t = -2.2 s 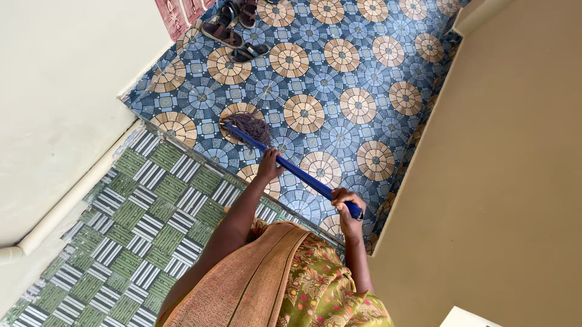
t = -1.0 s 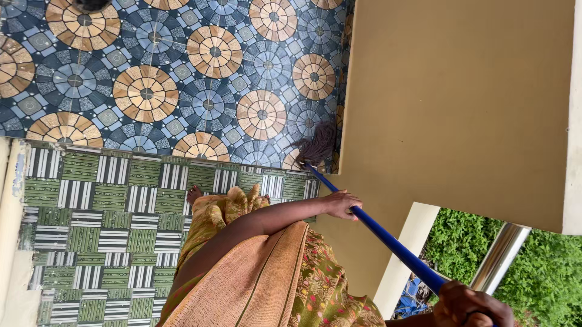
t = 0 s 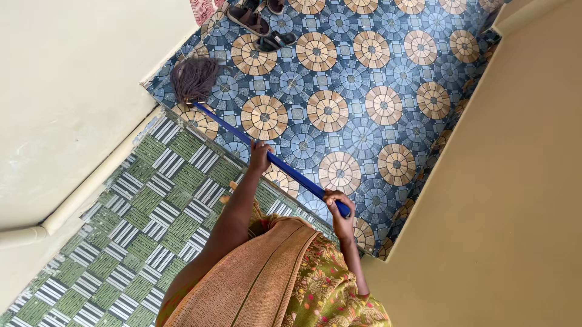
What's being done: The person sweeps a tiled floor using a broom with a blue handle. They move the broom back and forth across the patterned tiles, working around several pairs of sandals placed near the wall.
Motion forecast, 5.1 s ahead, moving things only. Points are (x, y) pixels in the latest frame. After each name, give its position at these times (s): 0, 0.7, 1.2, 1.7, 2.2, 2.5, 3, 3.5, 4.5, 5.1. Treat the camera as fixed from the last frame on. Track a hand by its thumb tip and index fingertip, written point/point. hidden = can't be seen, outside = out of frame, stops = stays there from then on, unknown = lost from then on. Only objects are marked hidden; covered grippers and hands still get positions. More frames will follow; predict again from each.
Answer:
string mop with blue handle: (255, 147) (382, 256) (398, 275) (323, 192) (276, 136) (308, 140) (358, 203) (324, 167) (325, 173) (380, 213)
left hand: (277, 153)/(274, 147) (372, 268)/(384, 258) (379, 276)/(381, 269) (321, 201)/(325, 187) (295, 146)/(287, 123) (324, 154)/(327, 134) (363, 217)/(367, 205) (326, 174)/(326, 166) (338, 187)/(340, 181) (373, 224)/(382, 217)
right hand: (327, 200)/(326, 200) outside outside (444, 251)/(442, 254) (358, 170)/(358, 167) (412, 182)/(410, 175) (364, 254)/(372, 242) (363, 229)/(369, 220) (434, 261)/(433, 256) (386, 279)/(396, 273)

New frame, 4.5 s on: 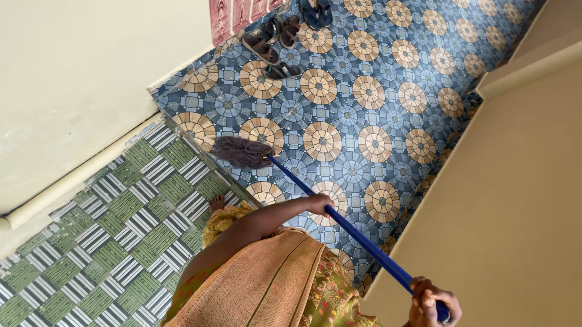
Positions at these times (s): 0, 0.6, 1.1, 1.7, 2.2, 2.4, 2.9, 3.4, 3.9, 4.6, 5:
string mop with blue handle: (323, 204) (375, 249) (279, 145) (307, 144) (359, 240) (354, 262) (364, 200) (325, 127) (379, 154) (398, 220) (327, 159)
left hand: (332, 221)/(334, 214) (364, 260)/(373, 255) (288, 168)/(291, 151) (315, 166)/(319, 165) (342, 265)/(354, 262) (337, 272)/(345, 270) (354, 210)/(361, 207) (325, 155)/(325, 136) (362, 175)/(375, 167) (376, 241)/(390, 237) (316, 187)/(328, 176)
right hand: (429, 301)/(428, 297) (384, 318)/(395, 311) (328, 206)/(329, 204) (349, 229)/(349, 227) (331, 287)/(335, 285) (323, 274)/(331, 274) (343, 236)/(348, 237) (322, 197)/(324, 194) (363, 204)/(364, 204) (406, 289)/(413, 282) (376, 235)/(378, 227)

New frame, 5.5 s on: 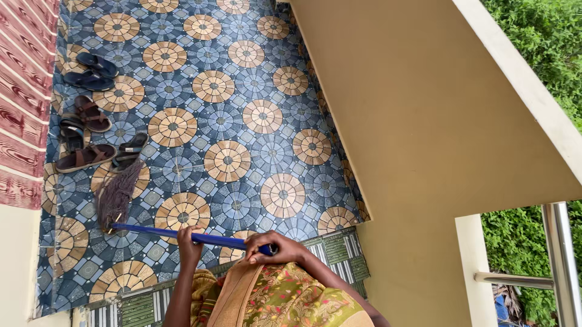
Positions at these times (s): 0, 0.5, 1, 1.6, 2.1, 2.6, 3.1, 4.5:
string mop with blue handle: (177, 234) (292, 222) (362, 237) (252, 218) (180, 239) (300, 213) (355, 244) (293, 232)
left hand: (208, 231)/(202, 223) (303, 236)/(307, 229) (355, 255)/(360, 247) (270, 225)/(266, 210) (206, 227)/(195, 215) (312, 222)/(315, 208) (349, 254)/(353, 243) (306, 248)/(306, 235)
right hand: (251, 262)/(247, 258) (373, 289)/(369, 286) outside/(382, 326) (338, 228)/(338, 224) (267, 233)/(265, 231) (363, 300)/(359, 288) outside/(429, 317) (376, 322)/(370, 314)

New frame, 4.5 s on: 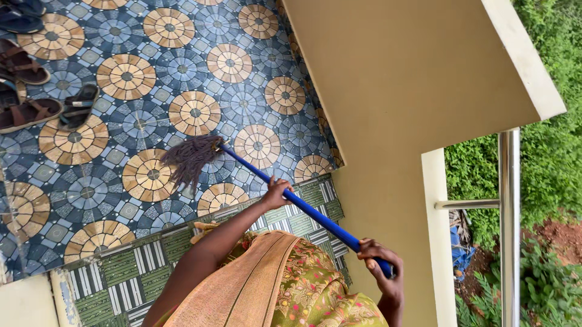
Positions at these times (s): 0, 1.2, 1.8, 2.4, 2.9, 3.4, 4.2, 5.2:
string mop with blue handle: (283, 191) (261, 185) (158, 197) (282, 193) (256, 188) (143, 193) (277, 198) (182, 200)
left hand: (296, 203)/(295, 190) (270, 188)/(263, 183) (191, 187)/(181, 183) (296, 201)/(298, 189) (263, 189)/(269, 184) (161, 185)/(154, 178) (306, 212)/(303, 202) (201, 198)/(193, 193)
right hand: (368, 263)/(362, 257) (380, 158)/(373, 165) (258, 185)/(258, 186) (273, 287)/(278, 272) (302, 273)/(304, 270) (226, 198)/(227, 195) (386, 268)/(383, 266) (268, 157)/(273, 158)

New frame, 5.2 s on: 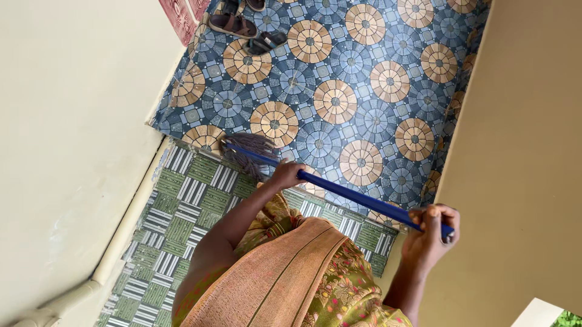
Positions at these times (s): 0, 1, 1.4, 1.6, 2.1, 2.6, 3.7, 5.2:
string mop with blue handle: (309, 178) (418, 247) (390, 258) (370, 235) (313, 174) (400, 166) (400, 171) (454, 182)
left hand: (307, 181)/(304, 173) (437, 297)/(440, 291) (388, 273)/(388, 266) (367, 244)/(367, 234) (324, 173)/(317, 166) (418, 178)/(410, 171) (391, 149)/(395, 160) (444, 189)/(445, 187)
right hand: (434, 210)/(436, 213) outside unknown

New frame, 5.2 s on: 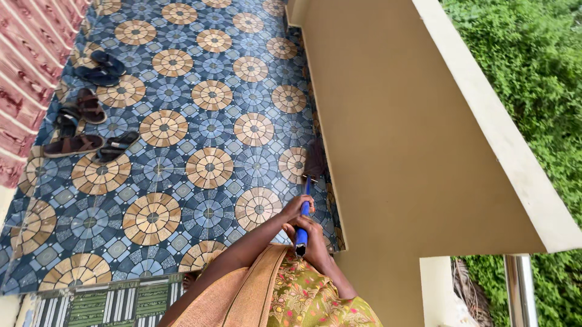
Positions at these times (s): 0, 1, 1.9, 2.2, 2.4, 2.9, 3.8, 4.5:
string mop with blue handle: (307, 197) (192, 205) (296, 239) (296, 236) (271, 224) (117, 245) (266, 185) (260, 173)
left hand: (315, 205)/(315, 203) (214, 205)/(210, 201) (307, 251)/(312, 240) (298, 246)/(301, 237) (275, 235)/(278, 223) (158, 233)/(136, 226) (280, 189)/(281, 187) (265, 177)/(263, 170)
right hand: (282, 226)/(288, 227) (231, 221)/(234, 223) (304, 285)/(308, 283) (325, 286)/(326, 283) (328, 263)/(326, 263) (177, 240)/(178, 238) (285, 227)/(288, 226) (261, 214)/(265, 213)

